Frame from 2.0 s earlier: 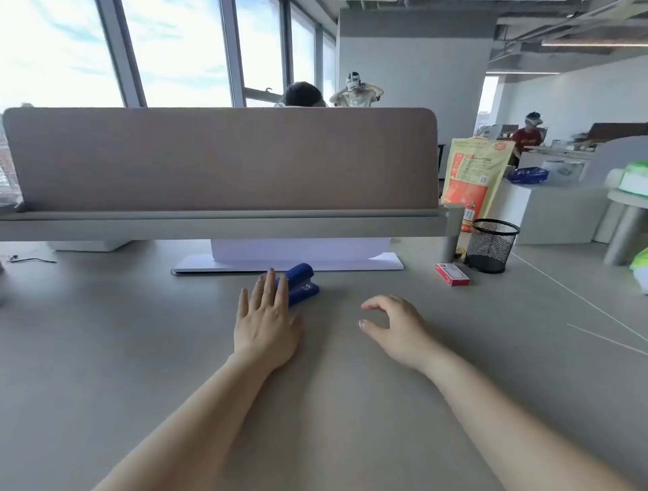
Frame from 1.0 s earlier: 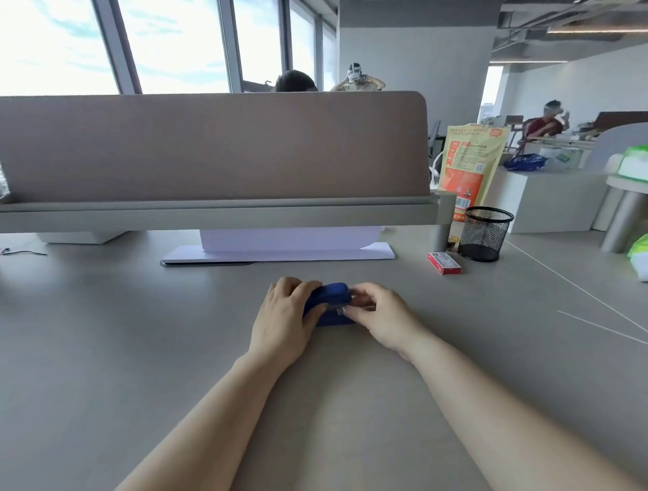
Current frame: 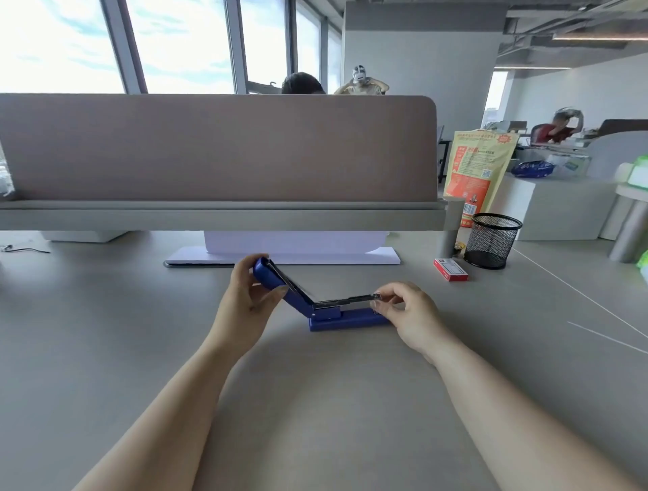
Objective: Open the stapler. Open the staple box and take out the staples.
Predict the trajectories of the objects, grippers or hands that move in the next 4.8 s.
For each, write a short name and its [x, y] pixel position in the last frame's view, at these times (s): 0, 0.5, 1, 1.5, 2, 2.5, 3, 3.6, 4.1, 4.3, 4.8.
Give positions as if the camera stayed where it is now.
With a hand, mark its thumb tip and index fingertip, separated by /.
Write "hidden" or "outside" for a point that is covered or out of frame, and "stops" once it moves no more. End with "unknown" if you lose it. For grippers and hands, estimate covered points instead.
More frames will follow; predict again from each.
red and white staple box: [451, 269] [451, 269] [451, 269] [452, 270] [489, 341] [456, 347] [454, 348] [456, 357] [461, 360] [462, 360] [456, 360]
left hand: [282, 290]/[269, 260] [273, 305]/[250, 301] [413, 328]/[403, 293] [454, 356]/[447, 328] [435, 352]/[436, 334] [432, 350]/[424, 315] [431, 353]/[433, 324] [430, 360]/[432, 351] [421, 353]/[422, 347] [431, 361]/[424, 345] [427, 358]/[423, 339]
right hand: [372, 301]/[373, 298] [379, 303]/[375, 293] [468, 300]/[474, 279] [446, 287]/[453, 273] [491, 352]/[498, 352] [467, 360]/[463, 337] [464, 360]/[457, 334] [467, 370]/[462, 332] [492, 376]/[489, 340] [487, 361]/[482, 342] [487, 357]/[473, 348]

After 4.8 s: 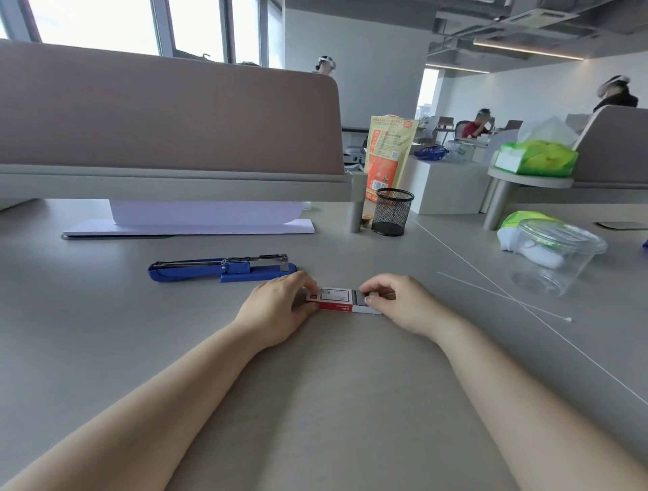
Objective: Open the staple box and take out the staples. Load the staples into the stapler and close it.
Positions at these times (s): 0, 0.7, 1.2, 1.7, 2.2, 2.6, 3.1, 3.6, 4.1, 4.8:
red and white staple box: [338, 300] [341, 300] [344, 297] [344, 297] [345, 298] [335, 298] [318, 303] stops
strip of staples: hidden [364, 295] [388, 278] [371, 281] [388, 272] [363, 277] [368, 268] [277, 249] [273, 248] [271, 262]
left hand: [317, 302]/[315, 287] [320, 301]/[312, 287] [325, 305]/[325, 287] [323, 305]/[324, 288] [323, 304]/[324, 288] [322, 304]/[323, 288] [322, 302]/[317, 274] [237, 269]/[234, 247] [237, 273]/[236, 262] [238, 275]/[236, 261]
right hand: [366, 298]/[357, 292] [365, 284]/[366, 283] [397, 264]/[396, 272] [378, 269]/[383, 276] [396, 263]/[399, 271] [372, 268]/[375, 274] [378, 262]/[378, 267] [286, 236]/[290, 234] [285, 246]/[280, 238] [276, 262]/[276, 254]

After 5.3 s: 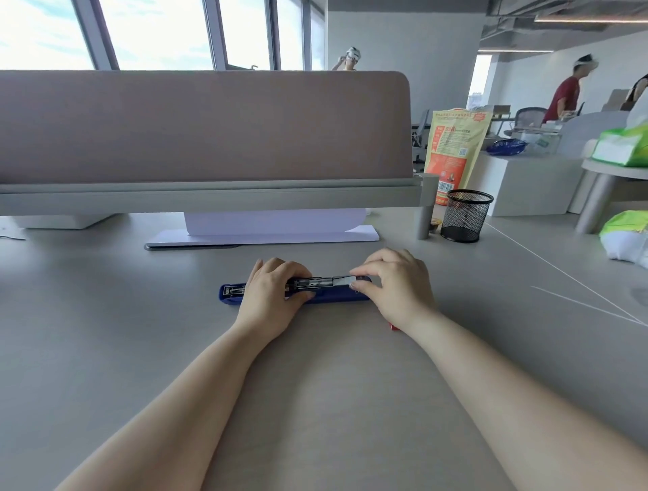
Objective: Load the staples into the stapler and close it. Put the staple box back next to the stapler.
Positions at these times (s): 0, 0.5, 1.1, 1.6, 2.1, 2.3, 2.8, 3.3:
blue stapler: [301, 291] [301, 292] [310, 294] [347, 290] [357, 288] [365, 279] [358, 257] [352, 235]
red and white staple box: [393, 327] [393, 327] [393, 327] [393, 327] [413, 312] [426, 295] [407, 259] [386, 249]
left hand: [310, 288]/[309, 273] [306, 283]/[298, 262] [263, 254]/[221, 218] [329, 287]/[333, 246] [342, 299]/[344, 260] [354, 296]/[351, 254] [350, 270]/[347, 236] [344, 246]/[344, 217]
right hand: [351, 278]/[352, 269] [357, 284]/[356, 270] [354, 292]/[361, 289] [377, 292]/[381, 277] [417, 324]/[406, 301] [427, 307]/[425, 292] [411, 265]/[407, 255] [389, 254]/[382, 243]

